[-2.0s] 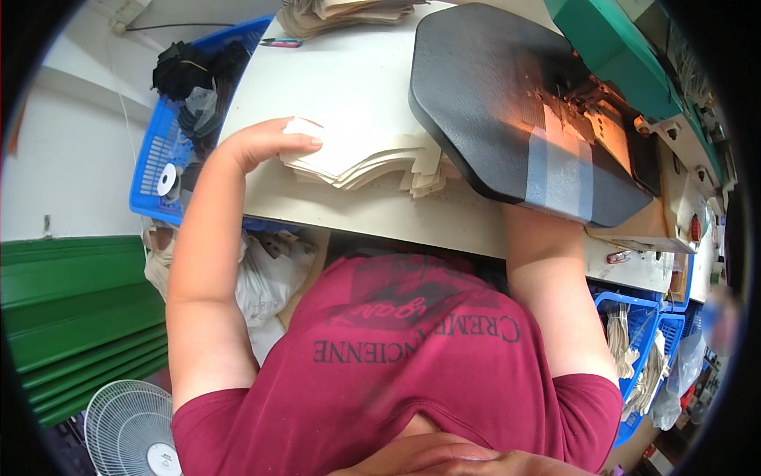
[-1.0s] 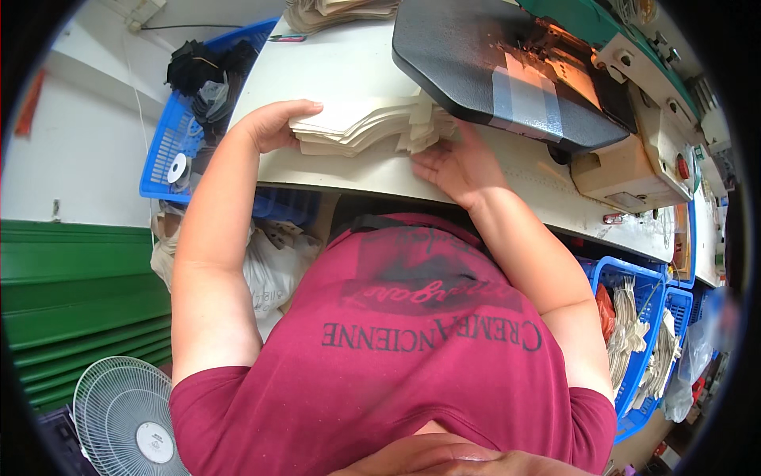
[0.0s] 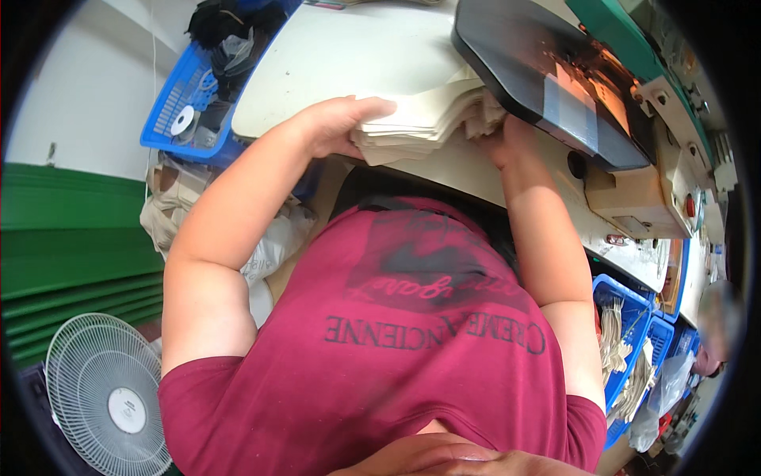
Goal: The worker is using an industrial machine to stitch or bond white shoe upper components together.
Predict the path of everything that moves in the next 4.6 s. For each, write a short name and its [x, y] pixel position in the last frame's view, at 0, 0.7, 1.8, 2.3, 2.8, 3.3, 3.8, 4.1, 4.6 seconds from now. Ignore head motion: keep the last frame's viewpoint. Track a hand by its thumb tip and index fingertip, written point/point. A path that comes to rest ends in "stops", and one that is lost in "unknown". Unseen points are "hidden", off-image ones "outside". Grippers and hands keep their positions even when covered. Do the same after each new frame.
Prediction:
stack of white shoe upper pieces: [440, 113] [461, 119] [425, 126] [399, 132] [409, 118] [423, 123] [436, 129] [440, 130] [442, 135]
left hand: [393, 103]/[396, 115] [409, 138]/[401, 139] [476, 48]/[477, 54] [477, 49]/[471, 51] [456, 55]/[457, 65] [404, 88]/[394, 104] [430, 110]/[423, 128] [431, 104]/[430, 124] [444, 109]/[446, 131]
right hand: [497, 81]/[484, 85] [512, 95]/[501, 99] [478, 102]/[486, 92] [459, 78]/[471, 76] [466, 133]/[441, 139] [422, 149]/[396, 160] [439, 143]/[413, 152] [448, 145]/[425, 147] [481, 135]/[442, 139]

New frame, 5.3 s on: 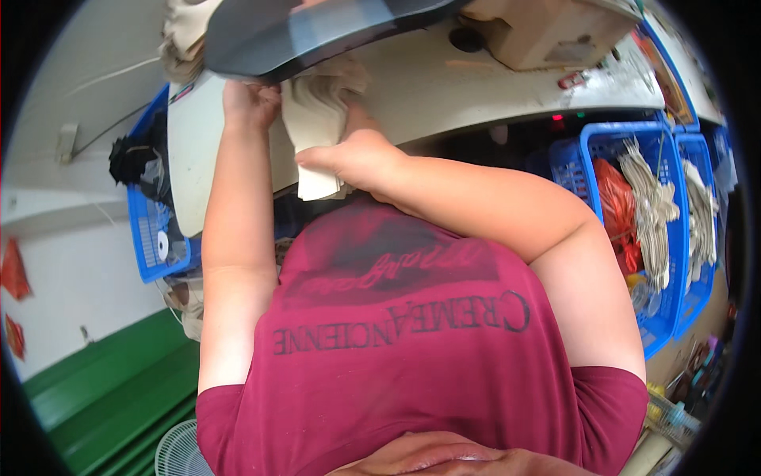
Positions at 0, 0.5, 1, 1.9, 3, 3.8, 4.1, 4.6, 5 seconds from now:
stack of white shoe upper pieces: [319, 109] [347, 91] [325, 94] [349, 82] [342, 95] [342, 100] [337, 108] [351, 108] [341, 113]
left hand: [234, 56]/[260, 51] [284, 11]/[300, 11] [266, 24]/[281, 22] [281, 23]/[291, 21] [363, 93]/[329, 58] [353, 113]/[339, 81] [332, 146]/[321, 105] [350, 132]/[337, 101] [325, 162]/[316, 133]
right hand: [306, 150]/[339, 112] [334, 129]/[375, 83] [313, 144]/[354, 102] [338, 127]/[375, 91] [354, 129]/[351, 68] [362, 122]/[345, 72] [373, 131]/[350, 85] [381, 128]/[356, 90] [379, 131]/[356, 90]

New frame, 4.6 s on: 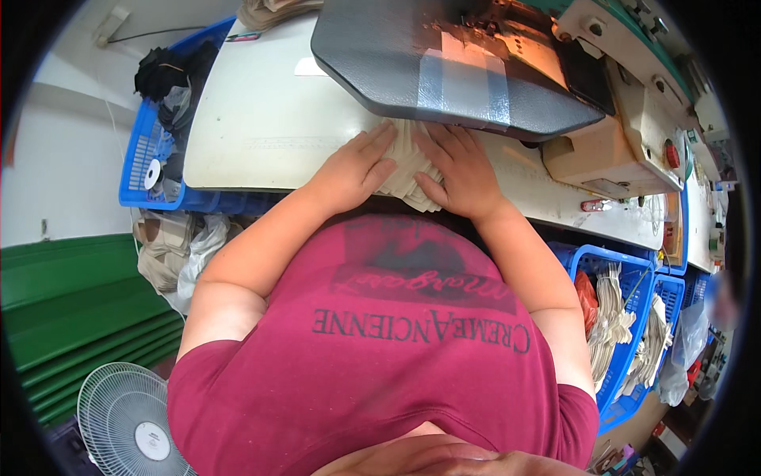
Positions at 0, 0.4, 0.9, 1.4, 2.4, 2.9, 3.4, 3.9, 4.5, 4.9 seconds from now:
single white shoe upper piece: hidden hidden hidden [273, 76] [476, 126] [519, 131] [534, 130] [543, 125] [544, 119] [538, 120]
left hand: [391, 166]/[391, 130] [355, 181]/[359, 151] [343, 175]/[347, 160] [232, 98]/[238, 84] [392, 19]/[410, 19] [447, 68]/[454, 48] [449, 62]/[458, 43] [460, 62]/[465, 41] [462, 62]/[452, 34] [456, 55]/[447, 31]
right hand: [419, 175]/[415, 132] [419, 180]/[419, 136] [422, 182]/[422, 140] [425, 174]/[427, 136] [518, 135]/[505, 100] [545, 140]/[531, 117] [556, 134]/[552, 119] [565, 130]/[561, 113] [569, 123]/[566, 108] [563, 121]/[559, 109]

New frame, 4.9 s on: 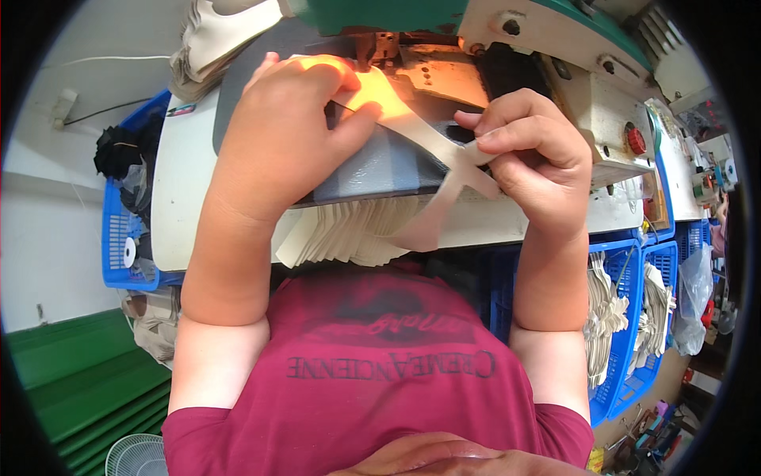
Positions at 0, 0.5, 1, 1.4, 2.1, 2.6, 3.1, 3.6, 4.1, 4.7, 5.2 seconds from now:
single white shoe upper piece: [461, 161] [436, 129] [408, 105] [388, 87] [382, 79] [373, 80] [377, 80] [373, 78] [366, 76] [353, 76] [374, 74]
left hand: [362, 107]/[348, 82] [348, 100]/[348, 83] [355, 94]/[361, 85] [331, 95]/[358, 81] [354, 110]/[363, 91] [328, 97]/[348, 80] [336, 100]/[363, 86] [338, 93]/[369, 81] [322, 86]/[354, 77] [346, 85]/[386, 77] [341, 99]/[349, 77]
right hand: [491, 153]/[480, 146] [479, 133]/[463, 124] [441, 110]/[430, 95] [430, 97]/[424, 89] [414, 77]/[404, 67] [410, 87]/[410, 83] [410, 88]/[413, 85] [401, 86]/[410, 86] [409, 91]/[417, 91] [410, 91]/[421, 97] [416, 90]/[423, 93]

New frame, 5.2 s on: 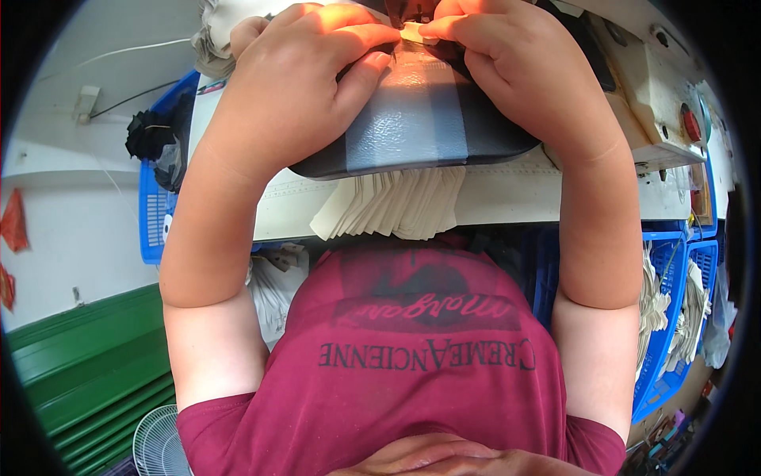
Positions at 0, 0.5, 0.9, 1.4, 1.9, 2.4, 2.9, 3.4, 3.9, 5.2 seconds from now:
single white shoe upper piece: [407, 32] [406, 34] [406, 32] [387, 16] [374, 5] [295, 53] [316, 88] [383, 106] [398, 117] [421, 63]
left hand: [372, 60]/[380, 37] [372, 60]/[390, 40] [368, 54]/[393, 39] [372, 54]/[394, 37] [330, 29]/[353, 21] [283, 112]/[299, 84] [311, 125]/[326, 108] [334, 151]/[395, 141] [350, 109]/[378, 85] [391, 70]/[399, 53]

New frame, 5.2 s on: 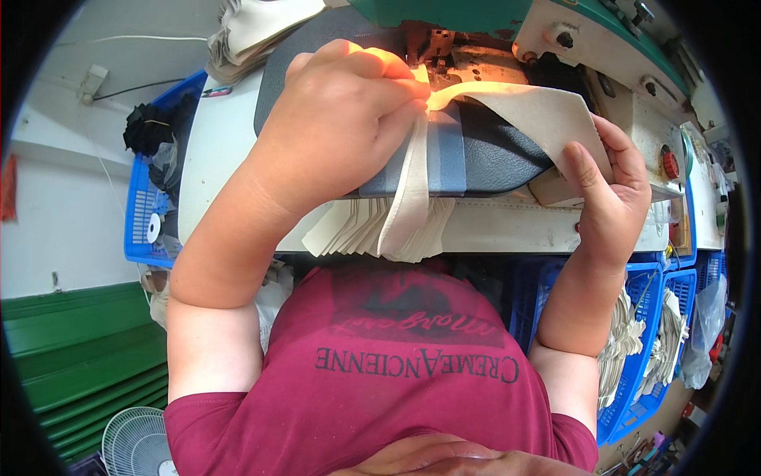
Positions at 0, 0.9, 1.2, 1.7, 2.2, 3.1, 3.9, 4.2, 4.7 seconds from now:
single white shoe upper piece: [430, 101] [431, 97] [432, 95] [436, 77] [431, 71] [427, 72] [471, 93] [465, 109] [441, 108]
left hand: [403, 104]/[411, 90] [401, 102]/[411, 89] [402, 103]/[411, 91] [412, 108]/[414, 95] [404, 96]/[415, 74] [376, 82]/[395, 67] [412, 112]/[406, 88] [407, 110]/[405, 88] [401, 107]/[402, 89]
right hand: [570, 146]/[582, 113] [579, 146]/[588, 113] [581, 136]/[591, 103] [597, 109]/[599, 86] [582, 92]/[579, 76] [582, 106]/[579, 86] [582, 168]/[547, 143] [541, 198]/[519, 171] [499, 183]/[470, 160]

